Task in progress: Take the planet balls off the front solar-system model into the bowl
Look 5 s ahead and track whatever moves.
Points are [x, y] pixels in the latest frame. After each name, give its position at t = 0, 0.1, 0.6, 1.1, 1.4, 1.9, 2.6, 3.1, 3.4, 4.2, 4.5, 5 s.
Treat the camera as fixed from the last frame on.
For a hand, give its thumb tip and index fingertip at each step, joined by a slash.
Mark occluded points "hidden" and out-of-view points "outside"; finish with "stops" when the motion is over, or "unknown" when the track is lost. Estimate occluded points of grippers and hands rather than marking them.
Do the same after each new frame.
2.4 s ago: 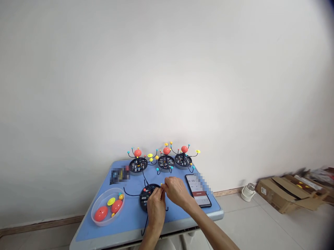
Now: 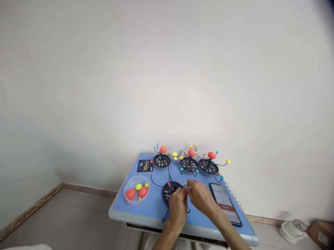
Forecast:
left hand: [185, 191]/[191, 195] [185, 192]/[191, 195] [184, 192]/[191, 197] [182, 194]/[188, 194] [180, 200]/[186, 196] [183, 209]/[186, 209] [179, 195]/[181, 188] [181, 187]/[185, 184] unknown
right hand: [190, 187]/[187, 189] [191, 187]/[188, 190] [189, 186]/[188, 191] [183, 177]/[180, 182] [153, 177]/[149, 178] [139, 180]/[136, 180] [187, 175]/[188, 182] [186, 180]/[187, 188] [189, 183]/[186, 185] [183, 176]/[180, 179] [157, 170]/[153, 173] [135, 183]/[133, 181]

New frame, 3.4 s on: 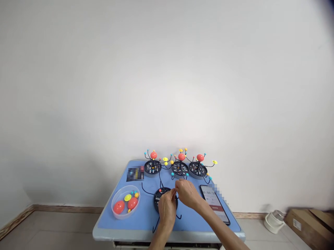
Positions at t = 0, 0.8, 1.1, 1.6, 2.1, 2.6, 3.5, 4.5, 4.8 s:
right hand: [180, 188]/[177, 190] [173, 182]/[171, 185] [147, 178]/[143, 181] [124, 194]/[122, 193] [158, 175]/[158, 181] [159, 187]/[160, 188] [160, 192]/[159, 187] [141, 182]/[138, 182] [126, 189]/[125, 188]

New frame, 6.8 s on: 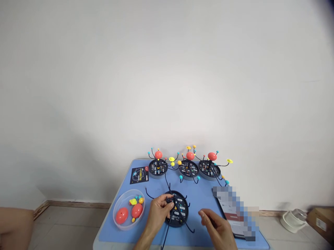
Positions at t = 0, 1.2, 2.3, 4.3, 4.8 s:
right hand: [199, 210]/[199, 220] [178, 190]/[176, 197] unknown

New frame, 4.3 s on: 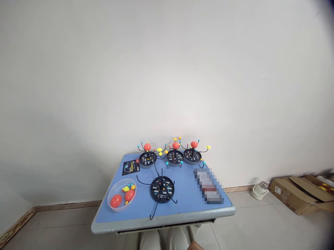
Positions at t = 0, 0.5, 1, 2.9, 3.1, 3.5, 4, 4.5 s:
short black planet arm: hidden hidden [166, 217] [121, 193] stops

